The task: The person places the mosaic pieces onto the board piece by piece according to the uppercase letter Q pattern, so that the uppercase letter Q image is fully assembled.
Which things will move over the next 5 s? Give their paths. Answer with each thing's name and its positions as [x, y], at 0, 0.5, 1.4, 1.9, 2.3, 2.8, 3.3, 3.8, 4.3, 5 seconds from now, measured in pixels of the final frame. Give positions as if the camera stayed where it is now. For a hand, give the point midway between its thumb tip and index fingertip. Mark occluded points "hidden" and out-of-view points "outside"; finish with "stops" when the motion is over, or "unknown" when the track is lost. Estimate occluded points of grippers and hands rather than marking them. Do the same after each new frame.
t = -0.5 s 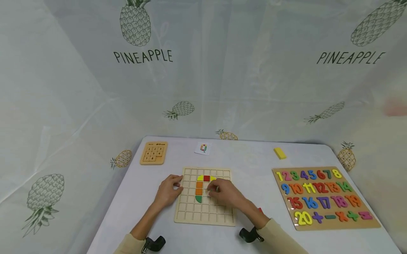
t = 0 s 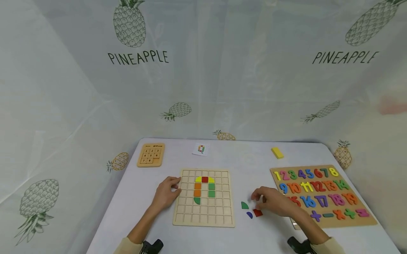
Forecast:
red square mosaic piece: [258, 212] [258, 213] [224, 203] [204, 202] stops
green quarter-circle mosaic piece: [245, 205] [245, 205] [245, 205] [245, 205] [245, 205] [244, 205] [244, 205] [239, 200] [216, 200] [211, 201]
right hand: [255, 207] [260, 218] [225, 205] [206, 203] [205, 203] [216, 197] [244, 209] [239, 203] [219, 201] [212, 203]

